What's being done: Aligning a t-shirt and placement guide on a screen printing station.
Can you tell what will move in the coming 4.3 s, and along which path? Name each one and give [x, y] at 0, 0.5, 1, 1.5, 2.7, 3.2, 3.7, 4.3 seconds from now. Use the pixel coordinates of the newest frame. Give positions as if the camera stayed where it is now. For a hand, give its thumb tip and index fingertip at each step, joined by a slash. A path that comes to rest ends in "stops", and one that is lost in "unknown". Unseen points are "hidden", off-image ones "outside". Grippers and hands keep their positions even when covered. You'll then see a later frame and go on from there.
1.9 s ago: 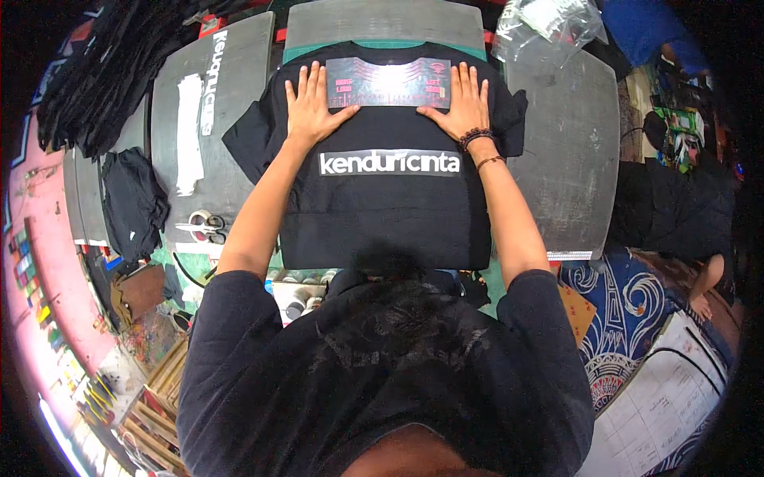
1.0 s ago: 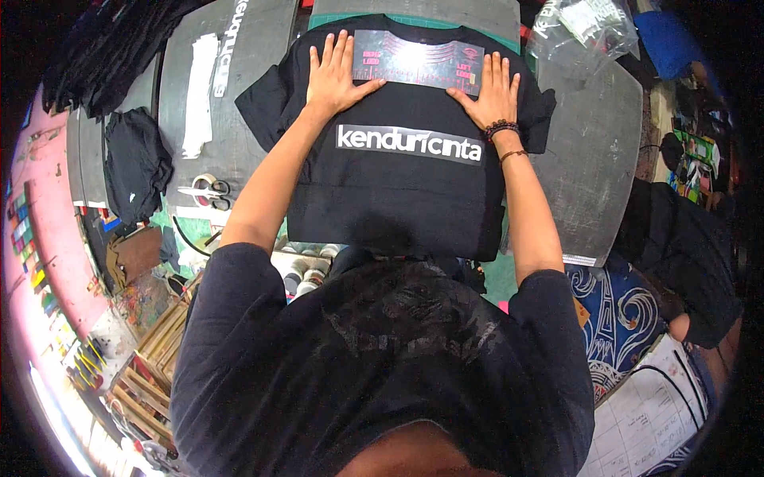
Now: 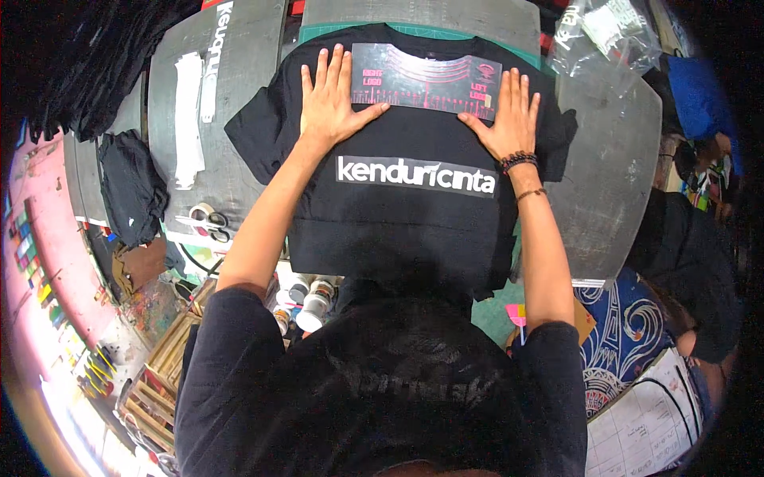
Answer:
kenduricinta logo transfer strip: [417, 175] [417, 175] [416, 171] [417, 164] [419, 130] stops

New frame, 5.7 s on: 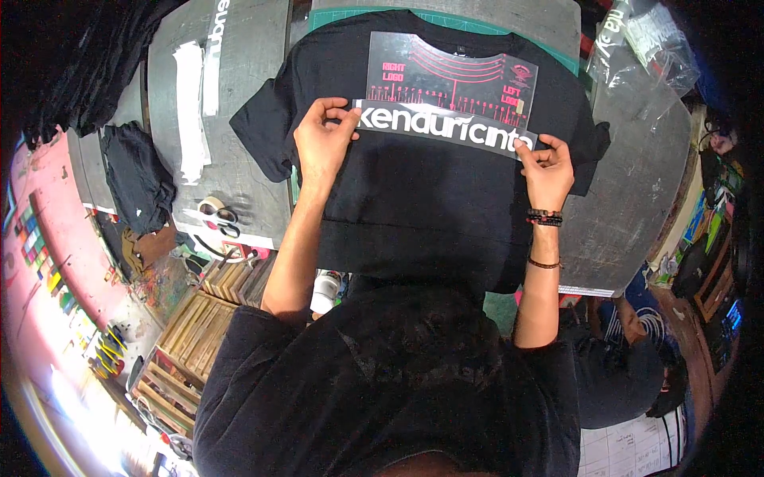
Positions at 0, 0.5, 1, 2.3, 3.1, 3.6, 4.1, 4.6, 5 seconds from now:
left hand: [359, 110]/[345, 104] [357, 110]/[345, 105] [357, 110]/[345, 104] [430, 150]/[433, 133] [396, 128]/[385, 108] [362, 203]/[357, 191] [279, 235]/[266, 231] [252, 240]/[248, 234] [279, 218]/[267, 203]
right hand: [518, 142]/[539, 139] [519, 142]/[539, 139] [518, 141]/[539, 142] [446, 148]/[445, 137] [502, 138]/[506, 129] [468, 200]/[468, 194] [436, 214]/[434, 207] [402, 226]/[399, 220] [363, 249]/[361, 242]

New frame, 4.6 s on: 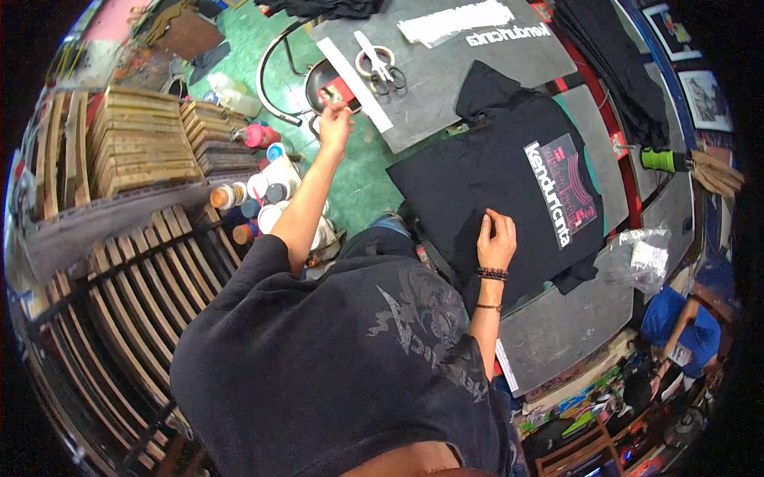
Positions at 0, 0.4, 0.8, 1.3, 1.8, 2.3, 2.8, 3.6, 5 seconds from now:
black-handled scissors: [378, 64] [378, 64] [380, 68] [384, 63] [355, 199] [336, 204] [334, 208] [329, 207] [335, 206]
long strip of masking tape: hidden [369, 131] [361, 133] [356, 139] [354, 144] stops
left hand: [349, 110]/[347, 104] [376, 125]/[373, 109] [344, 153]/[346, 148] [329, 164]/[332, 158] [320, 173]/[327, 166] [319, 180]/[325, 176] [317, 187]/[327, 176] [319, 184]/[323, 186] [319, 185]/[322, 189]
right hand: [490, 216]/[491, 211] [456, 202]/[458, 198] [399, 95]/[409, 86] [394, 83]/[414, 78] [358, 213]/[375, 205] [338, 234]/[364, 219] [334, 231]/[357, 217] stops

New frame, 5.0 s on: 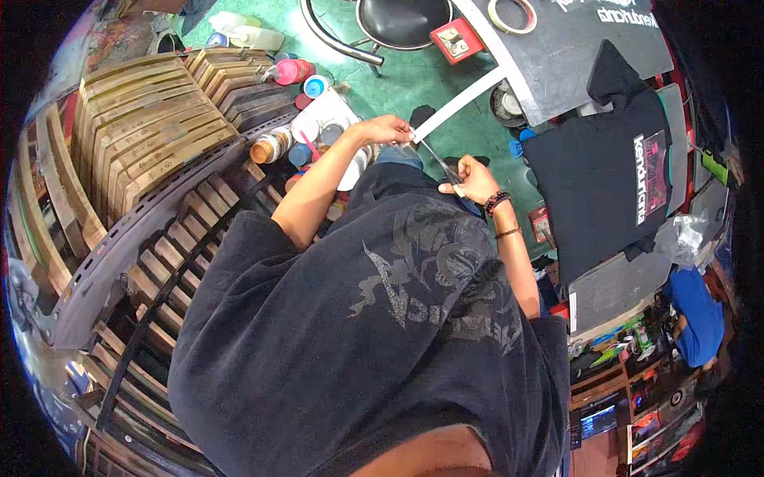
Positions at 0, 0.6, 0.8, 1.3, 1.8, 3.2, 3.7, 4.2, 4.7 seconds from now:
black-handled scissors: [445, 168] [443, 138] [507, 70] [522, 21] stops
long strip of masking tape: [460, 101] [482, 76] [482, 76] [482, 76] hidden hidden hidden hidden hidden
small piece of masking tape: hidden [377, 126] [369, 112] [489, 70] [612, 149] [632, 181] [630, 217] stops
small piece of masking tape: hidden hidden hidden [463, 77] [586, 156] [625, 154] [617, 117] stops
left hand: [413, 138]/[412, 141] [379, 127]/[377, 125] [370, 114]/[371, 112] [467, 78]/[480, 72] [598, 152]/[595, 130] [628, 152]/[619, 145] [621, 118]/[613, 108] [619, 115]/[610, 104] [622, 122]/[612, 110]
right hand: [440, 191]/[463, 174] [453, 162]/[471, 150] [502, 86]/[520, 84] [531, 56]/[528, 59] [617, 155]/[614, 150] [634, 181]/[641, 179] [633, 220]/[628, 217] [631, 216]/[626, 214] [630, 213]/[625, 215]

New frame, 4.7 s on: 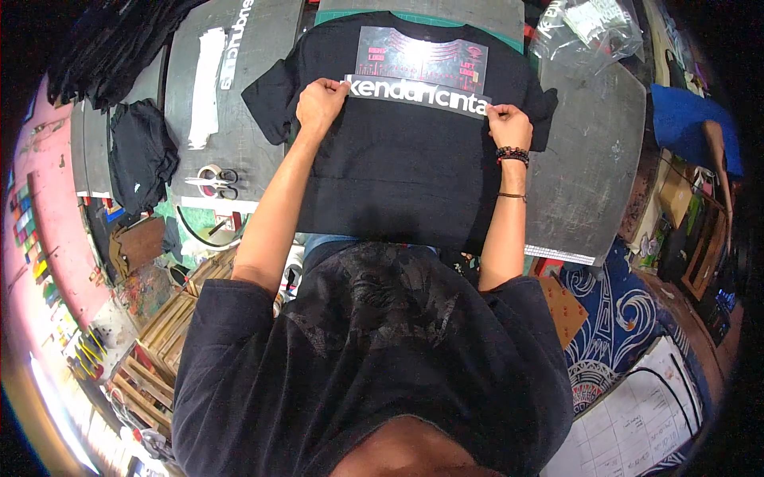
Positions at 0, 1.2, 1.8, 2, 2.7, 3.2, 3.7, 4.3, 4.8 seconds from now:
black t-shirt: [406, 131] [406, 131] [406, 131] [406, 131] [409, 123] [403, 126] [297, 71] hidden [549, 350]
clear placement guide with pink markings: [423, 62] [420, 58] [436, 50] [540, 70] [586, 178] stops
kenduricinta logo transfer strip: [418, 95] [418, 95] [418, 95] [418, 95] [419, 95] [413, 93] outside hidden hidden
small piece of masking tape: [491, 109] hidden hidden [490, 109] [490, 112] [497, 112] [708, 122] hidden hidden
small piece of masking tape: [345, 85] hidden [344, 86] [344, 86] [346, 86] [331, 86] [111, 20] hidden hidden
left hand: [347, 84]/[336, 88] [361, 105]/[344, 75] [347, 105]/[325, 80] [329, 98]/[306, 76] [316, 38]/[306, 31] [292, 22]/[287, 17] unknown
right hand: [490, 108]/[495, 112] [456, 86]/[473, 64] [445, 74]/[448, 48] [535, 99]/[559, 90] [513, 59]/[517, 52] [558, 74]/[562, 74] unknown

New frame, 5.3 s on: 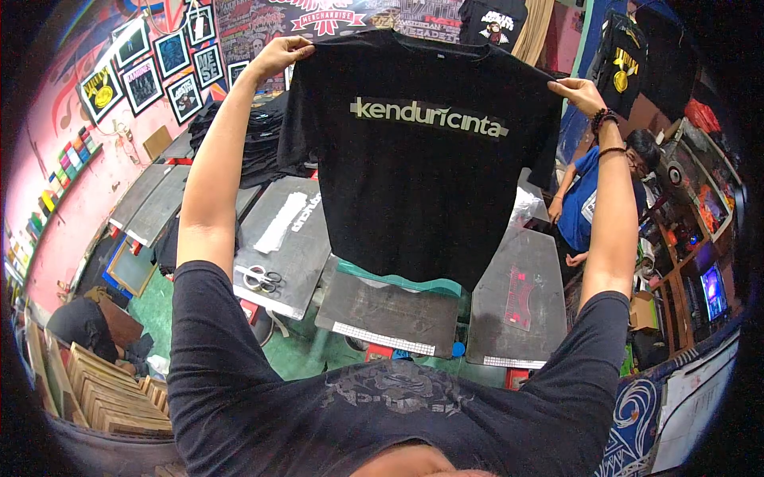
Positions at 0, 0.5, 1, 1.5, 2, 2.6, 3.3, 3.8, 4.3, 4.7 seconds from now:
black t-shirt: [420, 155] [438, 150] [434, 149] [417, 146] [416, 149] [407, 162] [404, 271] [416, 252] stops
kenduricinta logo transfer strip: [429, 116] [433, 120] [429, 119] [421, 117] [427, 115] [424, 153] [415, 236] [422, 224] [433, 205] [433, 205]
small piece of masking tape: [504, 131] [500, 132] [495, 130] [491, 126] [504, 130] [543, 186] [459, 246] [460, 240] [461, 231] [462, 222]
small piece of masking tape: [355, 107] [357, 105] [352, 107] [344, 108] [350, 107] [319, 139] [374, 228] [381, 223] [390, 216] [400, 209]
left hand: [316, 49]/[315, 48] [307, 52]/[307, 53] [307, 52]/[306, 54] [304, 48]/[304, 50] [308, 48]/[307, 47] [274, 47]/[267, 56] [359, 184]/[358, 178] [397, 116]/[415, 158] [397, 118]/[428, 161] [416, 225]/[431, 246]
right hand: [551, 83]/[554, 84] [543, 86]/[549, 85] [540, 88]/[546, 86] [545, 86]/[550, 89] [555, 85]/[558, 84] [616, 127]/[614, 127] [499, 211]/[500, 212] [541, 142]/[514, 164] [583, 201]/[523, 204] [538, 244]/[497, 244]

